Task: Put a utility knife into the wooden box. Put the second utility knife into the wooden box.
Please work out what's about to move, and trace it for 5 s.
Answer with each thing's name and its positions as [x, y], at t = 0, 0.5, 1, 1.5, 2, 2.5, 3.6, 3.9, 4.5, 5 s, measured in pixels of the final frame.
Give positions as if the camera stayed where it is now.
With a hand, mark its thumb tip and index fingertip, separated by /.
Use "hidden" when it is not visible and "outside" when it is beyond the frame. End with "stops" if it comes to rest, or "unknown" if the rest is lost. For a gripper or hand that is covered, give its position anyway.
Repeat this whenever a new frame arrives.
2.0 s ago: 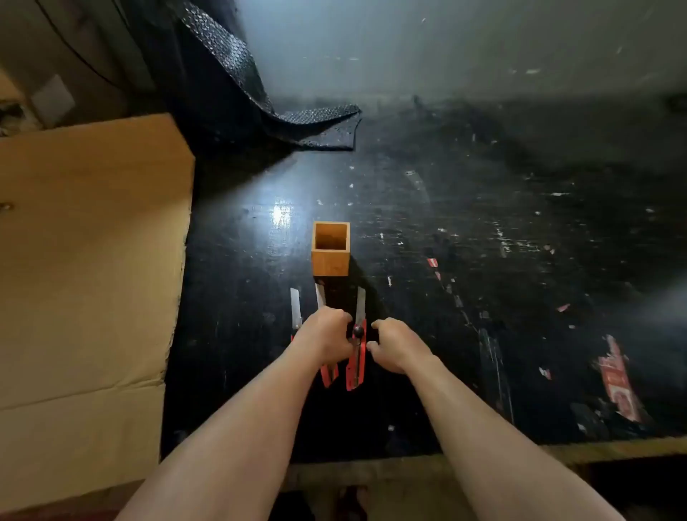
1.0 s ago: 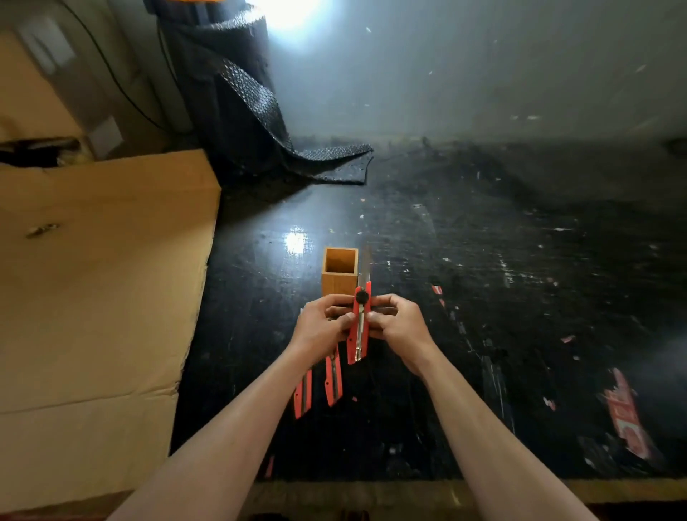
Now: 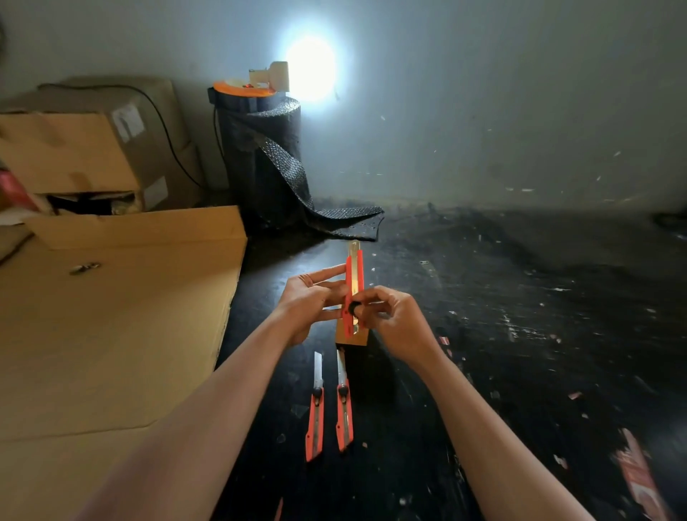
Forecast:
red utility knife: [354, 290] [366, 279] [365, 273] [363, 273] [367, 283] [370, 275] [362, 298] stops
red utility knife: [345, 415] [345, 415] [345, 415] [345, 415] [345, 415] [345, 415] [345, 415] [345, 415] [345, 411] [354, 368]
left hand: [350, 290]/[354, 271] [359, 279]/[362, 259] [359, 273]/[361, 253] [357, 273]/[359, 253] [358, 286]/[364, 264] [355, 307]/[338, 280] [359, 316]/[333, 294] [341, 361]/[331, 340] [342, 402]/[342, 389] [347, 366]/[352, 348]
right hand: [358, 308]/[352, 302] [359, 312]/[369, 297] [364, 311]/[357, 290] [364, 308]/[362, 292] [371, 284]/[381, 275] [373, 269]/[373, 268] [369, 295]/[375, 280] [362, 343]/[364, 331] [350, 405]/[349, 394] [360, 366]/[360, 354]

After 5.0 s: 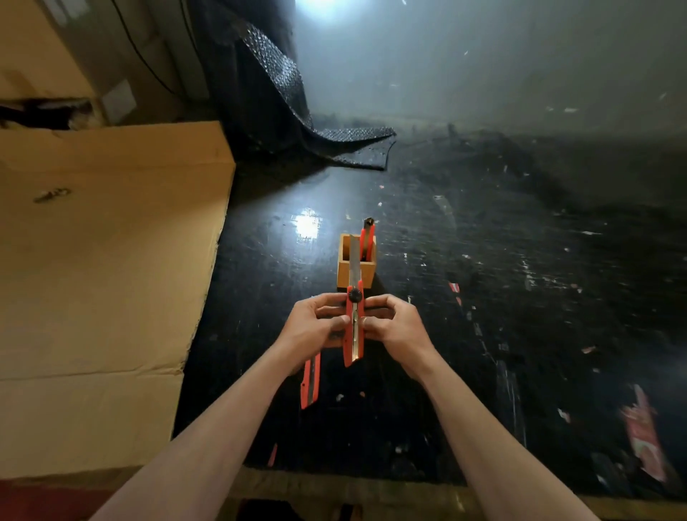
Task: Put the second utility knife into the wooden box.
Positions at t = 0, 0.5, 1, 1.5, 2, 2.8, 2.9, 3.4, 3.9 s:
red utility knife: [354, 323] [365, 262] [364, 252] [362, 226] [367, 217] [369, 212] [370, 215] [367, 232] [358, 228]
left hand: [346, 321]/[352, 301] [352, 260]/[367, 234] [352, 253]/[365, 224] [354, 234]/[362, 204] [359, 223]/[366, 190] [361, 216]/[364, 186] [362, 218]/[365, 188] [358, 238]/[364, 214] [358, 262]/[334, 229]
right hand: [361, 321]/[361, 308] [373, 232]/[368, 214] [371, 257]/[365, 245] [366, 272]/[357, 251] [364, 264]/[368, 244] [372, 257]/[363, 234] [366, 255]/[371, 237] [370, 225]/[373, 204] [363, 222]/[364, 217]

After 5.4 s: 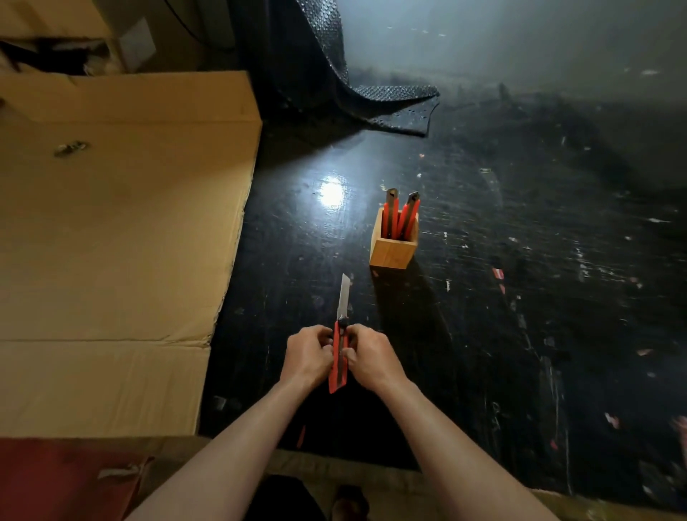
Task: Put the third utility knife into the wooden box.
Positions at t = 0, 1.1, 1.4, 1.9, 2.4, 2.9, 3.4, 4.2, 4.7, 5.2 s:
red utility knife: [339, 354] [387, 250] [428, 193] [445, 183] [454, 139] [462, 125] [464, 119] [470, 124] [448, 159] [413, 205]
left hand: [331, 345]/[333, 330] [378, 255]/[383, 216] [414, 197]/[424, 149] [423, 191]/[441, 137] [429, 162]/[449, 101] [435, 147]/[445, 89] [442, 141]/[452, 84] [443, 151]/[456, 93] [409, 164]/[421, 138] [402, 234]/[384, 203]
right hand: [345, 348]/[341, 335] [397, 252]/[405, 222] [455, 145]/[466, 90] [462, 150]/[457, 120] [445, 193]/[450, 173] [437, 194]/[461, 172] [438, 192]/[454, 141] [440, 180]/[472, 186] [450, 163]/[451, 146] [418, 201]/[416, 199]

